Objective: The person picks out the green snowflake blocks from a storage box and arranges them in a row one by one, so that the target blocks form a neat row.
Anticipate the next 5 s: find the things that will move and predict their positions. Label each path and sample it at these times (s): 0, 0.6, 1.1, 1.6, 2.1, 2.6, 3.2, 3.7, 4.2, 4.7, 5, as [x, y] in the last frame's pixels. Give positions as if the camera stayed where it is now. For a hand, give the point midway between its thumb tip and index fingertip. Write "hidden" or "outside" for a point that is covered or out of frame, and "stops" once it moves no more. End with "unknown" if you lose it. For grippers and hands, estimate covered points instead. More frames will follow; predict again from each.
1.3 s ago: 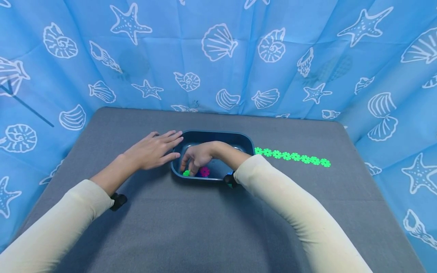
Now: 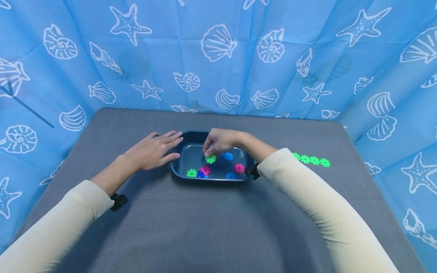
green snowflake block: [211, 159] [247, 146] [286, 143] [316, 151] [332, 160] [336, 162] stops
right hand: [208, 155] [247, 142] [288, 141] [322, 149] [337, 159] [342, 161] [343, 159] [319, 140] [266, 127] [224, 140] [208, 154]

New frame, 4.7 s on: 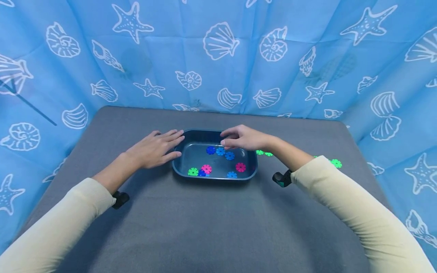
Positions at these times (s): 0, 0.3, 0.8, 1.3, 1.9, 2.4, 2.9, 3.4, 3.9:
green snowflake block: [193, 171] [193, 171] [193, 171] [191, 173] [189, 175] [190, 175] [191, 175] [202, 171] [235, 162]
right hand: [226, 139] [210, 154] [196, 161] [190, 165] [190, 169] [190, 171] [194, 172] [205, 164] [239, 153]

